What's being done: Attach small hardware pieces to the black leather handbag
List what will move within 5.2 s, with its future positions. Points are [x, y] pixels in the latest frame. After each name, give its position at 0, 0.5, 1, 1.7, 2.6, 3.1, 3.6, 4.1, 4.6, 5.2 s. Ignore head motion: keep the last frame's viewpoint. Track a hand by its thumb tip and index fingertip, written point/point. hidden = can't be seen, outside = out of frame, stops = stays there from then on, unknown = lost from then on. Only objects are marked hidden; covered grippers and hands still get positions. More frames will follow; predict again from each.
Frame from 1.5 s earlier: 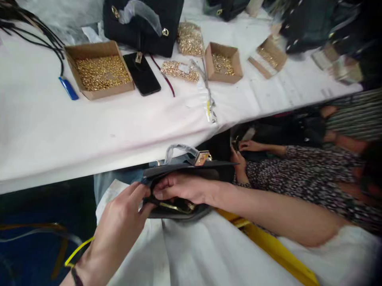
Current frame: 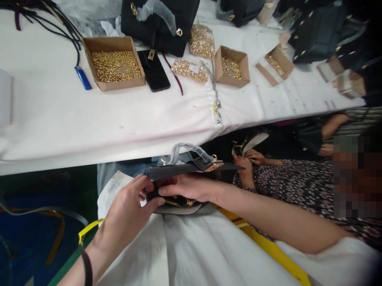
black leather handbag with gold clasp: [188, 186] [194, 184] [191, 183] [194, 185] [191, 183] [192, 184] [196, 188] [197, 186] stops
left hand: [160, 197]/[155, 193] [159, 198]/[155, 189] [159, 193]/[153, 185] [160, 189]/[152, 180] [158, 190]/[152, 182] [159, 188]/[158, 179] [160, 191]/[165, 182] [160, 189]/[165, 181] [157, 188]/[170, 177] [161, 191]/[169, 182]
right hand: [158, 195]/[155, 192] [166, 204]/[165, 205] [164, 201]/[161, 198] [166, 189]/[166, 191] [164, 179]/[160, 181] [164, 179]/[162, 182] [166, 187]/[162, 186] [165, 180]/[163, 189] [162, 178]/[164, 179] [166, 187]/[160, 178]

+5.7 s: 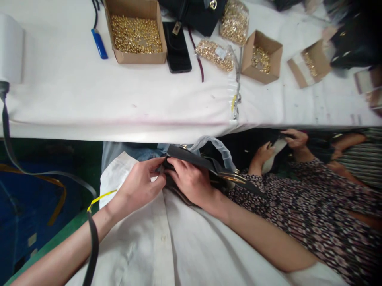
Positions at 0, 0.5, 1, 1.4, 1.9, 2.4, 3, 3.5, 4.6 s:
black leather handbag with gold clasp: [203, 175] [198, 174] [197, 172] [200, 169] [198, 168] [198, 168] [198, 169] [199, 170] [204, 175]
left hand: [162, 177]/[176, 164] [161, 177]/[172, 159] [162, 169]/[166, 163] [164, 167]/[169, 163] [164, 168]/[167, 156] [166, 169]/[166, 153] [165, 168]/[167, 155] [162, 165]/[168, 160] [167, 166]/[174, 165]
right hand: [169, 170]/[164, 160] [170, 168]/[163, 161] [174, 165]/[166, 160] [177, 162]/[170, 161] [179, 165]/[173, 165] [180, 165]/[175, 165] [178, 167]/[172, 168] [177, 163]/[170, 167] [180, 167]/[171, 163]

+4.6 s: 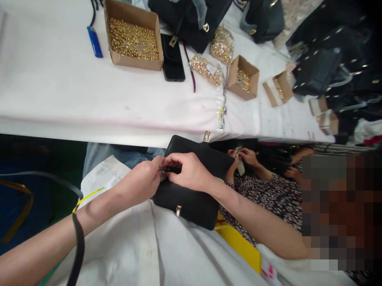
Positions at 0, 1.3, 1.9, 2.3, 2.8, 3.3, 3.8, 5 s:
black leather handbag with gold clasp: [193, 181] [190, 182] [189, 181] [190, 181] [188, 178] stops
left hand: [158, 171]/[165, 171] [158, 174]/[165, 170] [161, 174]/[167, 170] [160, 173]/[168, 167] [160, 173]/[167, 167] [160, 175]/[165, 167] [160, 177]/[166, 169] [159, 179]/[166, 170]

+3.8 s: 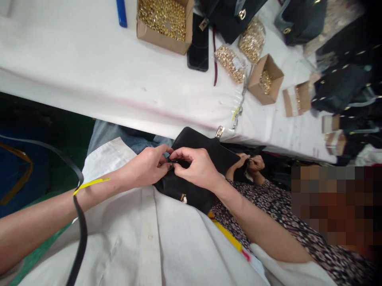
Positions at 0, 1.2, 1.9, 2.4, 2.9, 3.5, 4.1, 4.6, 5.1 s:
black leather handbag with gold clasp: [195, 171] [193, 171] [192, 170] [190, 169] [190, 170] [191, 169] [190, 169] [189, 167] [189, 166]
left hand: [167, 166]/[174, 158] [166, 167]/[174, 160] [167, 168]/[174, 162] [167, 168]/[174, 162] [166, 171]/[172, 160] [165, 170]/[168, 163] stops

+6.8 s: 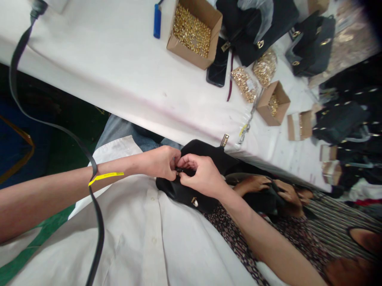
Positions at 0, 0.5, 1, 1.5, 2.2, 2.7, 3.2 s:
black leather handbag with gold clasp: [197, 176] [195, 178] [199, 176] [200, 175] [203, 176] [205, 179] [206, 180]
left hand: [172, 175]/[176, 169] [171, 177]/[173, 171] [185, 170]/[181, 164] [185, 169]/[181, 163] [189, 166]/[181, 155] [185, 176]/[197, 162] [189, 178]/[203, 163]
right hand: [182, 175]/[178, 168] [181, 178]/[175, 172] [185, 170]/[180, 162] [188, 167]/[178, 165] [182, 165]/[176, 159] [183, 160]/[180, 157] [189, 164]/[183, 158]

